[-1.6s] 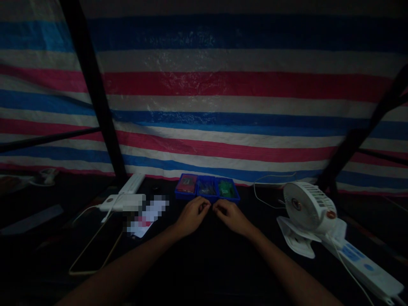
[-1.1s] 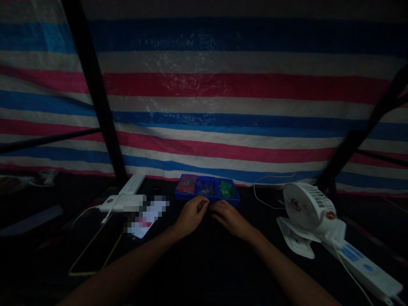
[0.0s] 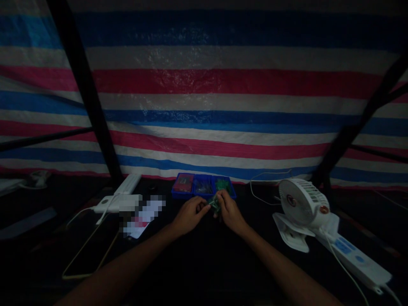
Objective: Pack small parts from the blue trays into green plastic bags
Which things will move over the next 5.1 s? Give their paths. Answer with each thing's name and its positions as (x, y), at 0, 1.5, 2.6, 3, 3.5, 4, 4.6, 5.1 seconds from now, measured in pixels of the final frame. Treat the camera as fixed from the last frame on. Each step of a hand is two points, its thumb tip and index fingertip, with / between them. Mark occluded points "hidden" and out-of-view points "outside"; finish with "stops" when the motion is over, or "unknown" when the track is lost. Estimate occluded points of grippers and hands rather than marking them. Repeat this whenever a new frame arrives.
small green plastic bag: (215, 205) (211, 203) (208, 201) (208, 198) (207, 198) (209, 202) stops
left hand: (209, 206)/(208, 208) (207, 205)/(203, 211) (204, 202)/(203, 206) (204, 201)/(203, 205) (199, 196)/(200, 204) (202, 199)/(205, 200) (202, 204)/(205, 193) (204, 200)/(205, 204)
right hand: (217, 196)/(215, 200) (216, 198)/(217, 197) (212, 202)/(213, 199) (214, 200)/(213, 199) (216, 201)/(211, 192) (215, 198)/(215, 199) (215, 198)/(215, 198) (214, 198)/(213, 202)

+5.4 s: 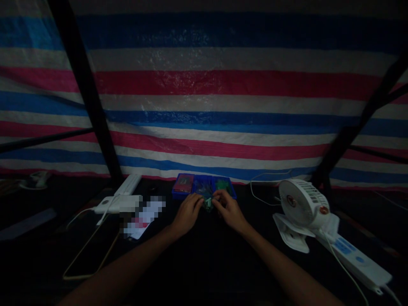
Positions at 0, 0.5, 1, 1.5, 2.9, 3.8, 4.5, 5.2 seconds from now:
left hand: (203, 201)/(206, 203) (199, 202)/(203, 193) (204, 201)/(204, 204) (202, 201)/(204, 195) (200, 202)/(204, 194) (200, 200)/(204, 192) (203, 200)/(204, 205) (204, 203)/(206, 203)

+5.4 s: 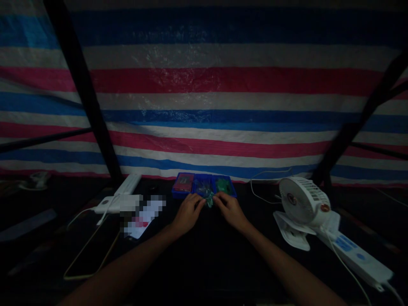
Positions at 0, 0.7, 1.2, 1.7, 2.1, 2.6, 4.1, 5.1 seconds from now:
left hand: (205, 200)/(205, 205) (204, 199)/(203, 207) (199, 199)/(204, 197) (201, 198)/(203, 194) (201, 201)/(205, 196) (200, 198)/(202, 193) (203, 200)/(204, 203) (199, 200)/(204, 191)
right hand: (214, 197)/(215, 204) (213, 199)/(213, 204) (217, 199)/(211, 196) (214, 198)/(214, 195) (214, 200)/(211, 196) (215, 198)/(214, 195) (213, 200)/(211, 204) (217, 201)/(212, 195)

